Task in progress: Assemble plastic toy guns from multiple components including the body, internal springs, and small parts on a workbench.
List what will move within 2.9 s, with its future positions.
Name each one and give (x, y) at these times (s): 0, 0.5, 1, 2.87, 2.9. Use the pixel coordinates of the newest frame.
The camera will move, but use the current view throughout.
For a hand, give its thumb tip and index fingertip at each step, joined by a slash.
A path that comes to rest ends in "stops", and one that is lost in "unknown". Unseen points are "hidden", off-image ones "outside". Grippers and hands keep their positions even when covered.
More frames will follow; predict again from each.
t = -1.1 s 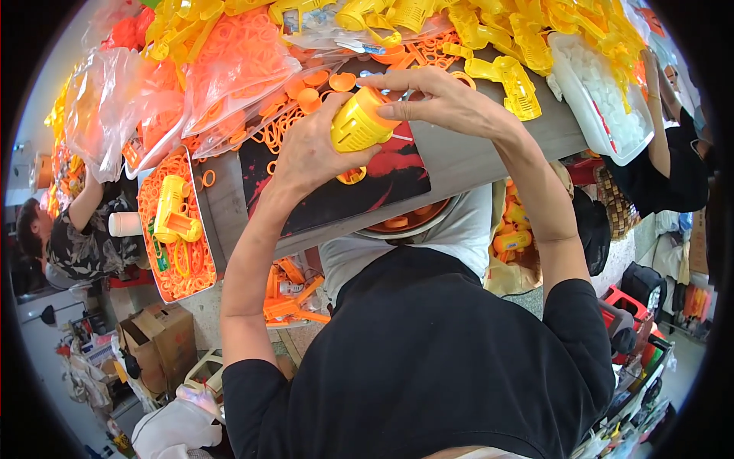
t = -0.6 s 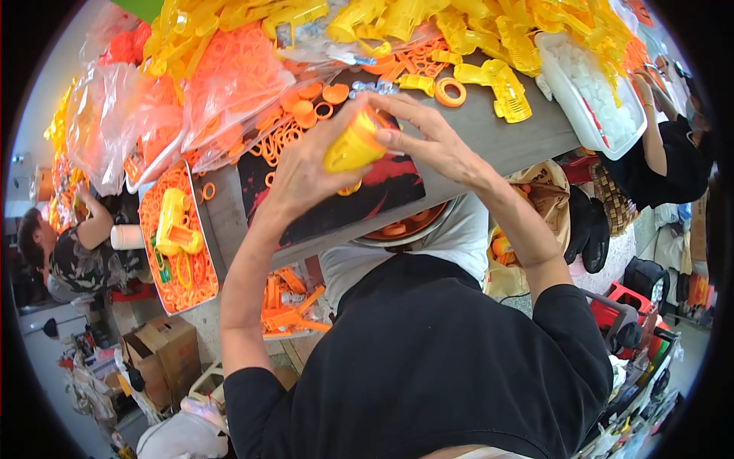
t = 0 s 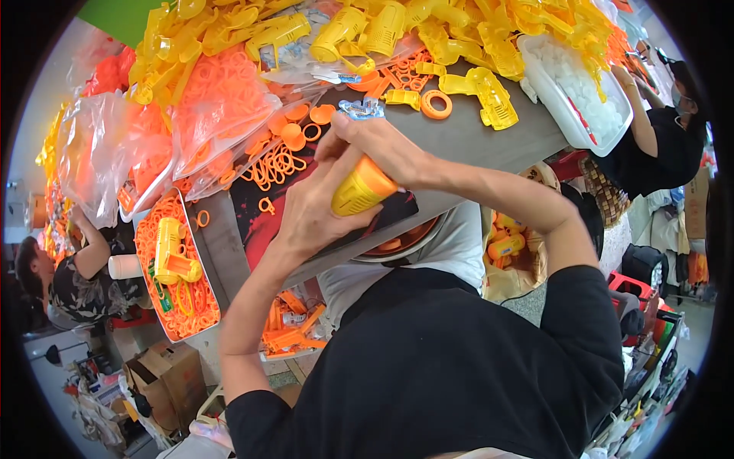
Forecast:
yellow toy gun body: (362, 187) (284, 233) (309, 149) (323, 184) (325, 183)
small orange plastic strip: hidden (386, 87) (373, 136) hidden hidden
left hand: (371, 207)/(359, 142) (247, 226)/(290, 194) (283, 143)/(282, 126) (344, 203)/(307, 170) (346, 202)/(309, 168)
right hand: (342, 120)/(335, 148) (397, 85)/(384, 79) (382, 133)/(370, 125) (387, 106)/(385, 102) (387, 104)/(383, 100)

